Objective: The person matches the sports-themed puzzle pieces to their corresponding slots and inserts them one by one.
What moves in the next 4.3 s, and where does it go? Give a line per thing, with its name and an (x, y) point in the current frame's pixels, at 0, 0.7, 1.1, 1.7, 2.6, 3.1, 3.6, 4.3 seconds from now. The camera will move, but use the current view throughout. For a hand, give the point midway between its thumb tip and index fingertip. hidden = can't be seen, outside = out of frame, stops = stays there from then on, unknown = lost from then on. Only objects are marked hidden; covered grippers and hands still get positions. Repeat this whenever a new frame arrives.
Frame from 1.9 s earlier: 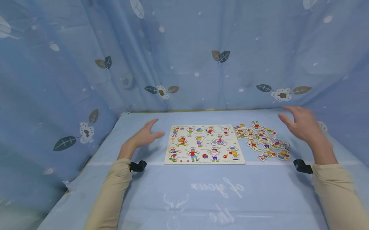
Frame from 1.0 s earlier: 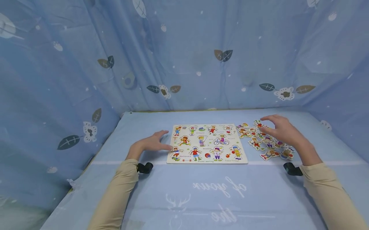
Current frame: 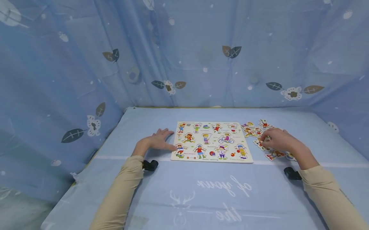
soccer player puzzle piece: (259, 144) (260, 143) (258, 143) (255, 142) (248, 138) (240, 133) (232, 133) (224, 130)
right hand: (259, 145) (258, 144) (257, 143) (254, 142) (247, 138) (238, 132) (232, 132) (224, 128)

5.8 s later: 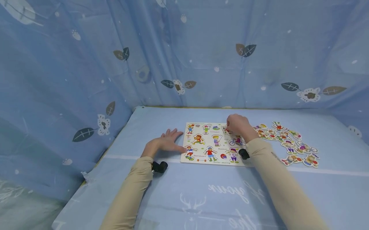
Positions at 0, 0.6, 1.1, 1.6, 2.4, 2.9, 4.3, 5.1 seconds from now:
right hand: (227, 129) (228, 131) (230, 133) (226, 131) (239, 130) (252, 121) (261, 133) (262, 134)

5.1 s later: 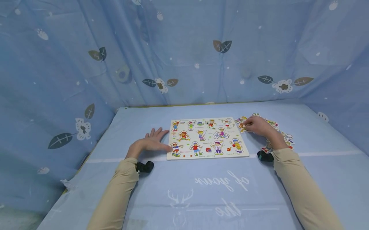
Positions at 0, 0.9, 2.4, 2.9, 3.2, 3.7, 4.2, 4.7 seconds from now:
running child puzzle piece: (243, 127) (243, 126) (242, 126) (241, 125) (240, 125) (239, 125) (238, 124) (236, 123)
right hand: (243, 127) (243, 127) (242, 125) (241, 124) (241, 124) (239, 123) (239, 123) (237, 122)

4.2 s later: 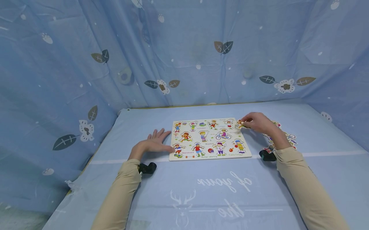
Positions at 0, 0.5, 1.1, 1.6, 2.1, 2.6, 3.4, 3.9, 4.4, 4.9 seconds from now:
running child puzzle piece: (240, 125) (238, 123) (232, 122) (220, 122) (212, 121) (198, 121) (189, 130) (185, 135) stops
right hand: (241, 123) (239, 122) (232, 122) (220, 121) (212, 120) (198, 119) (188, 127) (183, 132) (183, 134) (183, 135)

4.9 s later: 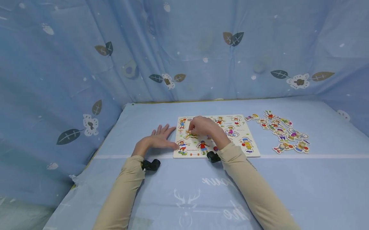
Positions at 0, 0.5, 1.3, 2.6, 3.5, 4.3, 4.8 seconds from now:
right hand: (188, 132) (188, 133) (192, 128) (219, 109) (243, 109) (250, 116) (250, 115)

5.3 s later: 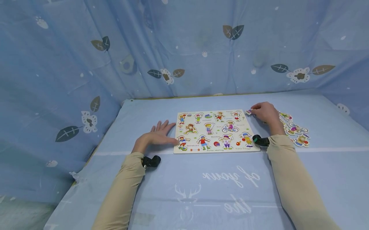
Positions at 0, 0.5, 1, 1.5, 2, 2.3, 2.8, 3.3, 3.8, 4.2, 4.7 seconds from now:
jump-rope girl puzzle piece: (250, 112) (248, 108) (242, 107) (240, 106) (226, 105) (222, 105) (214, 111) (209, 118) (209, 125) stops
right hand: (250, 110) (248, 107) (240, 105) (238, 104) (225, 102) (219, 103) (211, 109) (206, 117) (205, 123) (206, 126) (206, 127)

